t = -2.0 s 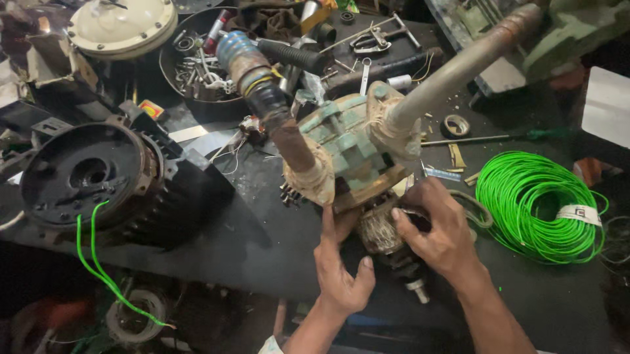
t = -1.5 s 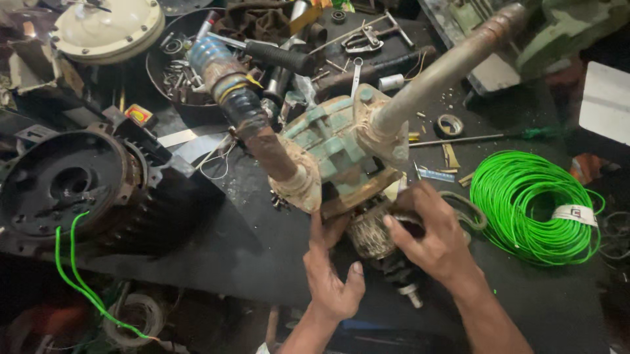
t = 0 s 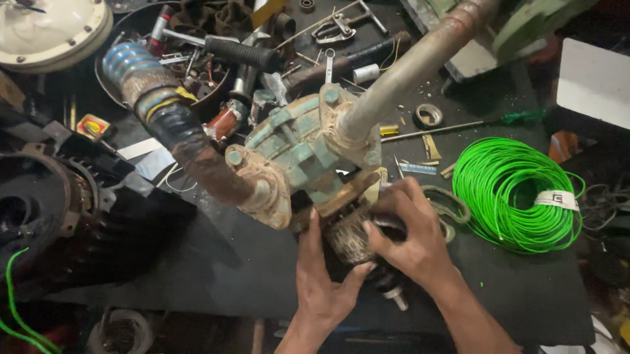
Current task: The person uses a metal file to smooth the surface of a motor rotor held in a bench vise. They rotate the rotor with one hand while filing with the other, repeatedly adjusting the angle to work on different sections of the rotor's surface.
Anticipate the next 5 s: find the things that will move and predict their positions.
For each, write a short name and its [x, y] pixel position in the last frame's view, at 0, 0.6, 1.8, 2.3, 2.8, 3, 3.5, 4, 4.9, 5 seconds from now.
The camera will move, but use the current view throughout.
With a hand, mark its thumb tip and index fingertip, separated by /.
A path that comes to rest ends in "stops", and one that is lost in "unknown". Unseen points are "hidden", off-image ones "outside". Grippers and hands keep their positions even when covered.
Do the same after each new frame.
small curved metal filing tool: [389, 225] [390, 230] [384, 225] [385, 233] [379, 233] [389, 235] [383, 228] [402, 250] [384, 245] [388, 257]
right hand: [370, 235]/[380, 212] [372, 235]/[383, 221] [366, 224]/[386, 202] [368, 237]/[385, 219] [361, 231]/[374, 210] [364, 234]/[382, 210] [365, 228]/[382, 214] [381, 243]/[394, 225] [361, 240]/[378, 222] [364, 243]/[380, 226]

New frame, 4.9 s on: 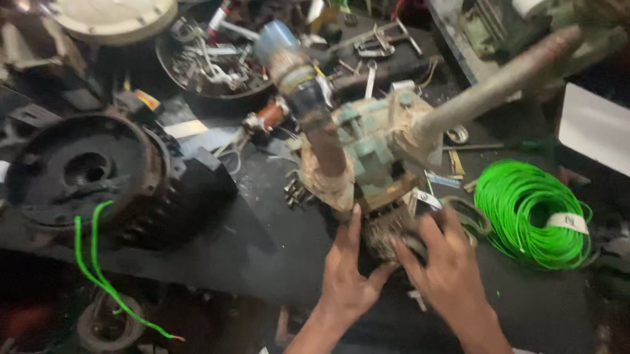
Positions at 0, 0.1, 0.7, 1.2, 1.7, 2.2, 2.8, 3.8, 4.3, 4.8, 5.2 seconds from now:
cylindrical metal motor rotor: [385, 234] [388, 233] [387, 228] [376, 231] [385, 232] [372, 236] [380, 235] [369, 237] [379, 241] [366, 247] [366, 253]
small curved metal filing tool: [414, 246] [417, 257] [410, 254] [390, 243] [406, 261] [398, 231] [403, 251] [388, 239] [400, 257] [385, 241] [392, 237]
left hand: [394, 264]/[355, 205] [392, 263]/[353, 207] [390, 258]/[350, 207] [378, 259]/[349, 213] [384, 266]/[341, 204] [390, 263]/[343, 210] [388, 264]/[326, 205] [388, 261]/[323, 198] [391, 260]/[325, 196] [388, 264]/[321, 202] [398, 268]/[322, 205]
right hand: [392, 240]/[410, 224] [394, 243]/[411, 228] [392, 249]/[405, 231] [378, 247]/[396, 227] [383, 246]/[400, 230] [387, 241]/[403, 225] [383, 244]/[403, 229] [375, 241]/[395, 230] [380, 243]/[400, 230] [372, 247]/[393, 233] [373, 235]/[392, 216]

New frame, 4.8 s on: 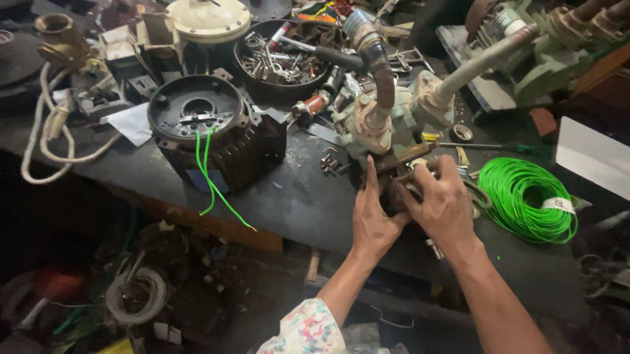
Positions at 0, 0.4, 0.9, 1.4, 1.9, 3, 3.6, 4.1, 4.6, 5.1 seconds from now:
cylindrical metal motor rotor: [398, 193] [398, 196] [414, 189] [421, 191] [423, 188] [421, 179] [420, 177] [417, 177] [413, 181] [420, 181]
small curved metal filing tool: [412, 189] [418, 188] [479, 212] [477, 217] [476, 213] [447, 195] [445, 191] [441, 192] [434, 189] [438, 199]
left hand: [414, 211]/[366, 154] [422, 213]/[368, 154] [418, 212]/[364, 155] [425, 212]/[373, 159] [436, 202]/[390, 160] [421, 201]/[390, 156] [422, 198]/[390, 157] [416, 197]/[387, 156] [413, 198]/[387, 161] [413, 197]/[388, 164]
right hand: [401, 195]/[419, 182] [403, 187]/[418, 171] [464, 210]/[482, 204] [459, 213]/[477, 206] [462, 210]/[471, 202] [428, 191]/[444, 179] [430, 191]/[448, 174] [428, 192]/[442, 178] [423, 189]/[435, 180] [421, 188]/[434, 178]

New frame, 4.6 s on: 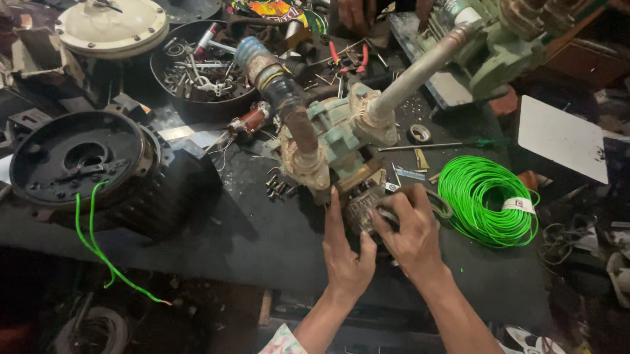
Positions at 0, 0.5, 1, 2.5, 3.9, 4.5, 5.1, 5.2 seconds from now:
small curved metal filing tool: [388, 217] [392, 228] [381, 216] [386, 229] [390, 215] [387, 206] [392, 196] [392, 202]
right hand: [376, 218]/[388, 207] [374, 217]/[387, 205] [371, 223]/[371, 210] [370, 223]/[383, 209] [379, 223]/[394, 212] [376, 213]/[391, 201] [375, 204]/[388, 193] [376, 201]/[388, 188]

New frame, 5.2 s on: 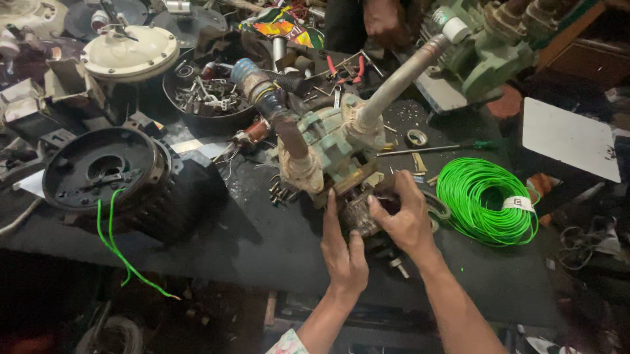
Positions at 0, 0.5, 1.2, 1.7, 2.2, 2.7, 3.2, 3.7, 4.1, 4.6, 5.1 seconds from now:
cylindrical metal motor rotor: [361, 213] [366, 210] [373, 214] [375, 214] [366, 211] stops
small curved metal filing tool: [387, 200] [421, 205] [436, 227] [429, 222] [397, 214] [393, 205] [396, 210] [390, 200] [387, 196] [397, 206] [393, 204]
left hand: [354, 230]/[330, 192] [360, 222]/[327, 190] [375, 238]/[341, 191] [386, 232]/[343, 184] [380, 232]/[333, 181] [381, 232]/[337, 182] [380, 230]/[337, 183] [381, 233]/[337, 183] [378, 230]/[334, 179] [378, 232]/[338, 184] [378, 235]/[337, 185]
right hand: [372, 199]/[383, 187] [407, 202]/[414, 195] [420, 223]/[434, 219] [409, 220]/[423, 207] [377, 215]/[391, 196] [374, 203]/[388, 190] [377, 207]/[386, 196] [374, 204]/[382, 195] [373, 192]/[380, 182] [381, 204]/[388, 196] [380, 208]/[388, 197]

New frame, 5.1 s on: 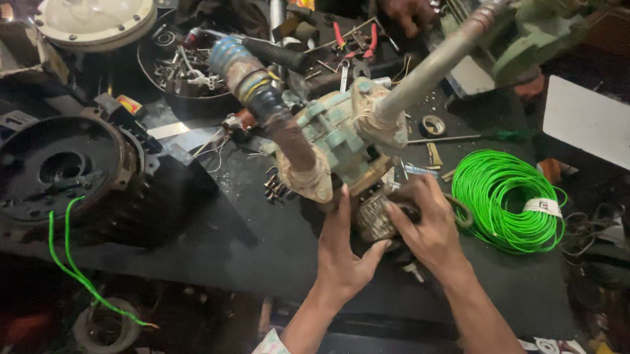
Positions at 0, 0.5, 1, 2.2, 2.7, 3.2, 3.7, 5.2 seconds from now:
small curved metal filing tool: [406, 208] [413, 222] [404, 199] [402, 198] [404, 196] [407, 198] [414, 209] [401, 197]
left hand: [387, 244]/[342, 187] [385, 240]/[338, 183] [383, 240]/[333, 184] [383, 242]/[332, 186] [384, 243]/[338, 184] [381, 247]/[340, 191] [381, 245]/[338, 190] [377, 249]/[333, 196]
right hand: [391, 212]/[400, 200] [388, 207]/[397, 197] [393, 207]/[405, 194] [390, 206]/[399, 197] [387, 195]/[395, 185] [395, 206]/[403, 195] [394, 200]/[402, 195] [390, 201]/[395, 192]

